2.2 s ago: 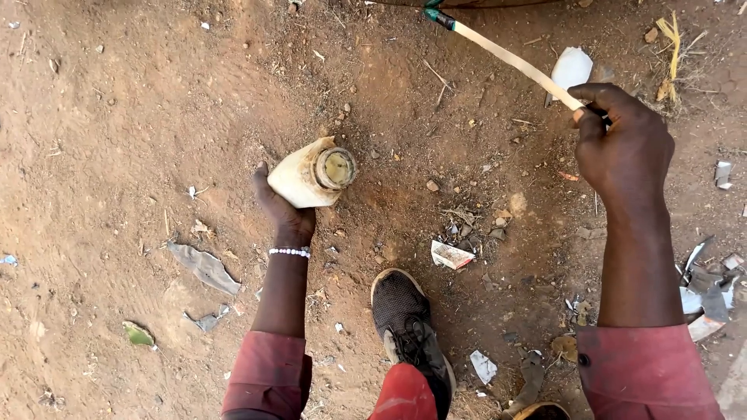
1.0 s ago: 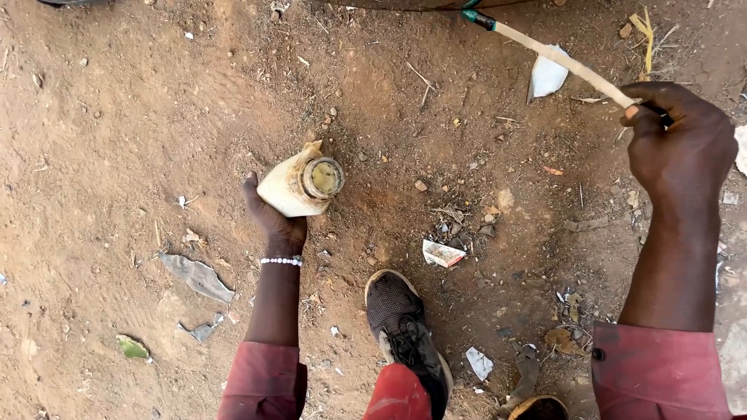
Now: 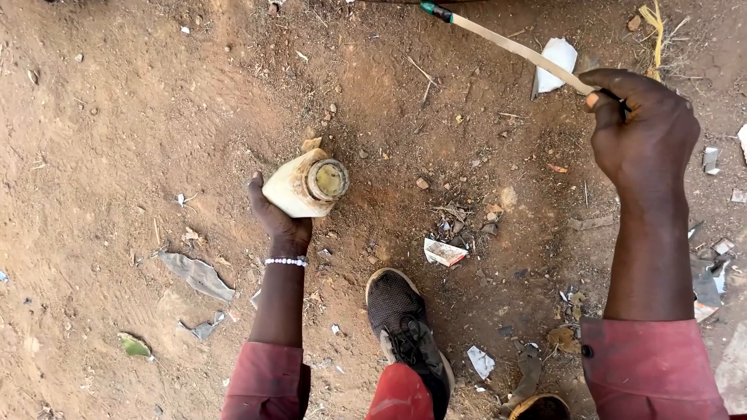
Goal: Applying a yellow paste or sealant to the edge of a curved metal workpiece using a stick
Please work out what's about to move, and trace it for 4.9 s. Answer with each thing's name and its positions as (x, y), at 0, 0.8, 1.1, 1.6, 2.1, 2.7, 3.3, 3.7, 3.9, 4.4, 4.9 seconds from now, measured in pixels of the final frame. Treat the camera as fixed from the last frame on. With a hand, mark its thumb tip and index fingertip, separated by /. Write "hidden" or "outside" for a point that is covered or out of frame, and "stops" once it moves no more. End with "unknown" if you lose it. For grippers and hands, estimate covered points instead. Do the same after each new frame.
stained white plastic bottle: (303, 184) (304, 183) (305, 185) (311, 185) (310, 187) (314, 185) (308, 185) (310, 186) (312, 185) (309, 195) (303, 200)
green-tipped metal applicator stick: (517, 48) (544, 50) (574, 52) (613, 63) (636, 55) (597, 58) (507, 47) (477, 38) (462, 37) (425, 29) (398, 29)
left hand: (259, 174)/(275, 174) (260, 174)/(280, 169) (261, 176)/(280, 172) (268, 173)/(288, 169) (267, 175)/(290, 169) (271, 173)/(291, 168) (263, 174)/(287, 166) (266, 176)/(285, 172) (268, 175)/(285, 174) (261, 187)/(292, 176) (253, 194)/(283, 184)
right hand: (597, 95)/(587, 76) (621, 98)/(611, 84) (658, 108)/(643, 91) (704, 115)/(692, 97) (730, 115)/(717, 95) (679, 115)/(669, 98) (586, 89)/(575, 72) (565, 81)/(548, 62) (551, 76)/(532, 59) (512, 64)/(496, 50) (484, 69)/(469, 55)

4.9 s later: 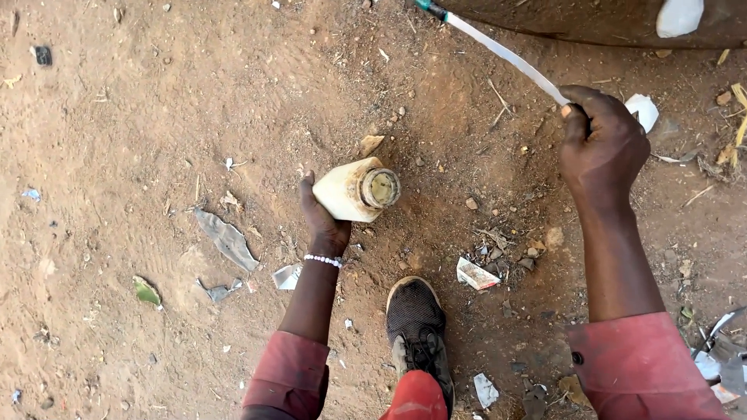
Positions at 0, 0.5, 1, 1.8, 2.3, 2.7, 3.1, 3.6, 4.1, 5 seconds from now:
stained white plastic bottle: (355, 190) (341, 199) (331, 205) (337, 203) (335, 205) (332, 205) (339, 204) (332, 206) (337, 205) (326, 203)
green-tipped metal applicator stick: (500, 49) (459, 36) (450, 44) (437, 37) (403, 21) (407, 32) (393, 21) (388, 18) (376, 6) (397, 60)
left hand: (311, 173)/(339, 170) (296, 185)/(321, 180) (284, 193)/(311, 185) (288, 192)/(319, 185) (289, 189)/(314, 184) (286, 192)/(311, 186) (292, 191)/(316, 186) (284, 192)/(310, 185) (288, 188)/(313, 188) (278, 193)/(308, 188)
right hand: (575, 106)/(564, 89) (529, 98)/(522, 73) (508, 99)/(507, 87) (493, 92)/(492, 80) (462, 85)/(454, 68) (465, 101)/(459, 83) (456, 90)/(448, 70) (446, 88)/(440, 67) (434, 79)/(428, 60) (469, 138)/(465, 118)

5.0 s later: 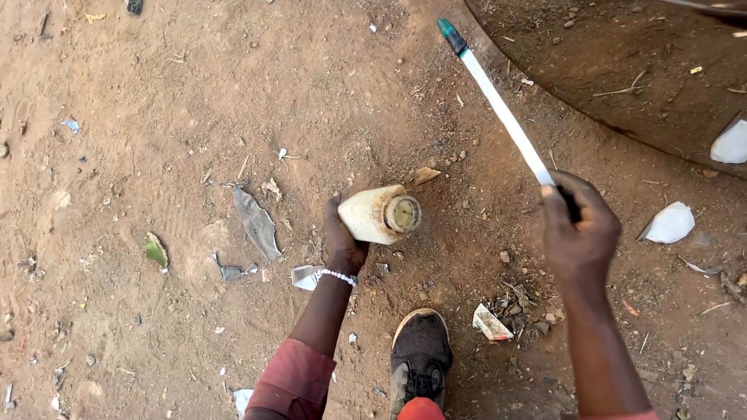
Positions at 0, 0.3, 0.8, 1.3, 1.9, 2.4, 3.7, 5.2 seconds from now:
stained white plastic bottle: (378, 215) (355, 199) (366, 208) (388, 219) (370, 196) (377, 202) stops
green-tipped metal applicator stick: (503, 111) (503, 174) (455, 224) (444, 243) (534, 191) (576, 144) (557, 128) (625, 175)
left hand: (337, 193)/(364, 196) (315, 184)/(349, 182) (319, 180)/(343, 179) (342, 181)/(364, 181) (326, 184)/(349, 185) (333, 185)/(356, 186) (333, 189)/(362, 186) (345, 187)/(366, 187)
right hand: (548, 196)/(549, 177) (594, 228)/(590, 206) (540, 259)/(525, 232) (491, 264)/(482, 245) (620, 251)/(613, 230) (620, 210)/(625, 195) (600, 188)/(608, 179) (681, 245)/(687, 230)

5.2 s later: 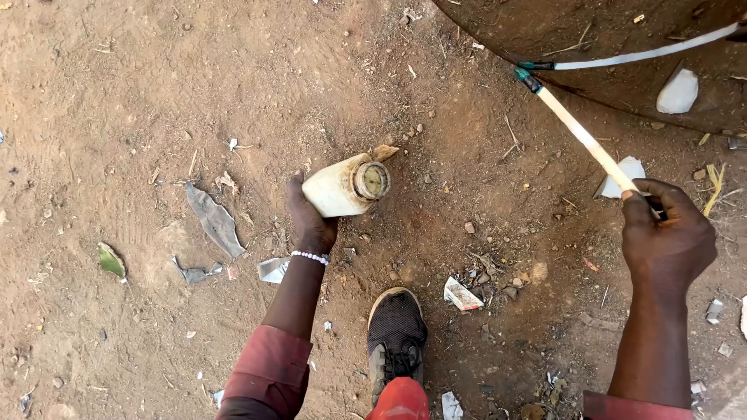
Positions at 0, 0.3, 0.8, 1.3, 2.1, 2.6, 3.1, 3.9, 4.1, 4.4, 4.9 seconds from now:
stained white plastic bottle: (344, 186) (345, 185) (335, 189) (324, 195) (321, 196) (325, 195) (323, 197) (329, 198) stops
green-tipped metal applicator stick: (581, 133) (594, 138) (554, 113) (505, 67) (465, 23) (446, 9) (444, 15) outside outside outside outside
left hand: (301, 173)/(324, 170) (302, 171)/(325, 171) (291, 178)/(317, 173) (279, 185)/(301, 185) (274, 188)/(300, 185) (276, 187)/(301, 186) (275, 187)/(300, 186) (281, 188)/(307, 186) (280, 189)/(309, 187) (281, 189)/(308, 191) (282, 181)/(306, 184)
right hand: (637, 198)/(641, 182) (651, 200)/(655, 186) (608, 169)/(613, 156) (559, 114)/(559, 106) (513, 85)/(515, 77) (491, 75)/(491, 63) (489, 78)/(491, 67) (484, 63)/(484, 55) (485, 27)/(485, 18) (489, 11)/outside (459, 66)/(474, 47)

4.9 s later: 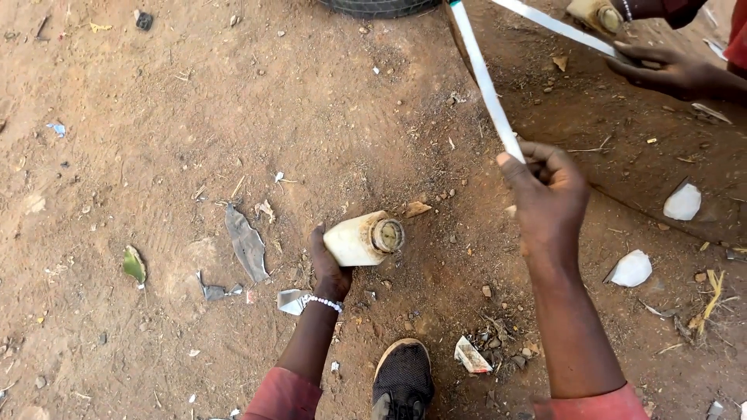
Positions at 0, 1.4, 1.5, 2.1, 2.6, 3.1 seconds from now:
stained white plastic bottle: (363, 239) (360, 243) (360, 242) (374, 248) (379, 256) (382, 254)
green-tipped metal applicator stick: (486, 86) (482, 41) (487, 23) outside outside outside
left hand: (324, 220)/(344, 226) (322, 222)/(345, 229) (324, 222)/(345, 228) (334, 235)/(362, 231) (339, 242)/(371, 236) (344, 240)/(372, 238)
right hand: (509, 158)/(522, 146) (509, 123)/(479, 128) (510, 120)/(479, 124) (529, 100)/(495, 104) (578, 87)/(536, 95) (675, 75)/(609, 76)

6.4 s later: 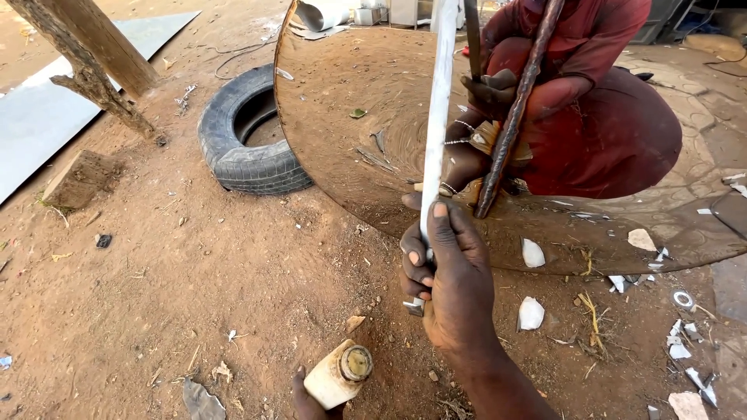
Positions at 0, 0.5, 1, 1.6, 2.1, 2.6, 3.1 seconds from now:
stained white plastic bottle: (337, 375) (282, 333) (287, 321) (299, 316) (323, 318) (317, 328) (324, 329)
green-tipped metal applicator stick: (438, 117) (380, 268) (371, 306) (437, 287) (571, 126) (602, 96) (582, 86)
left hand: (300, 390)/(326, 379) (245, 338)/(277, 314) (245, 318)/(270, 306) (263, 315)/(294, 300) (286, 315)/(312, 307) (282, 323)/(308, 313) (289, 326)/(313, 314)
right hand: (438, 210)/(407, 203) (464, 296)/(456, 273) (423, 322)/(412, 298) (509, 317)/(499, 284) (580, 256)/(583, 243) (576, 225)/(572, 224) (563, 214)/(560, 211)

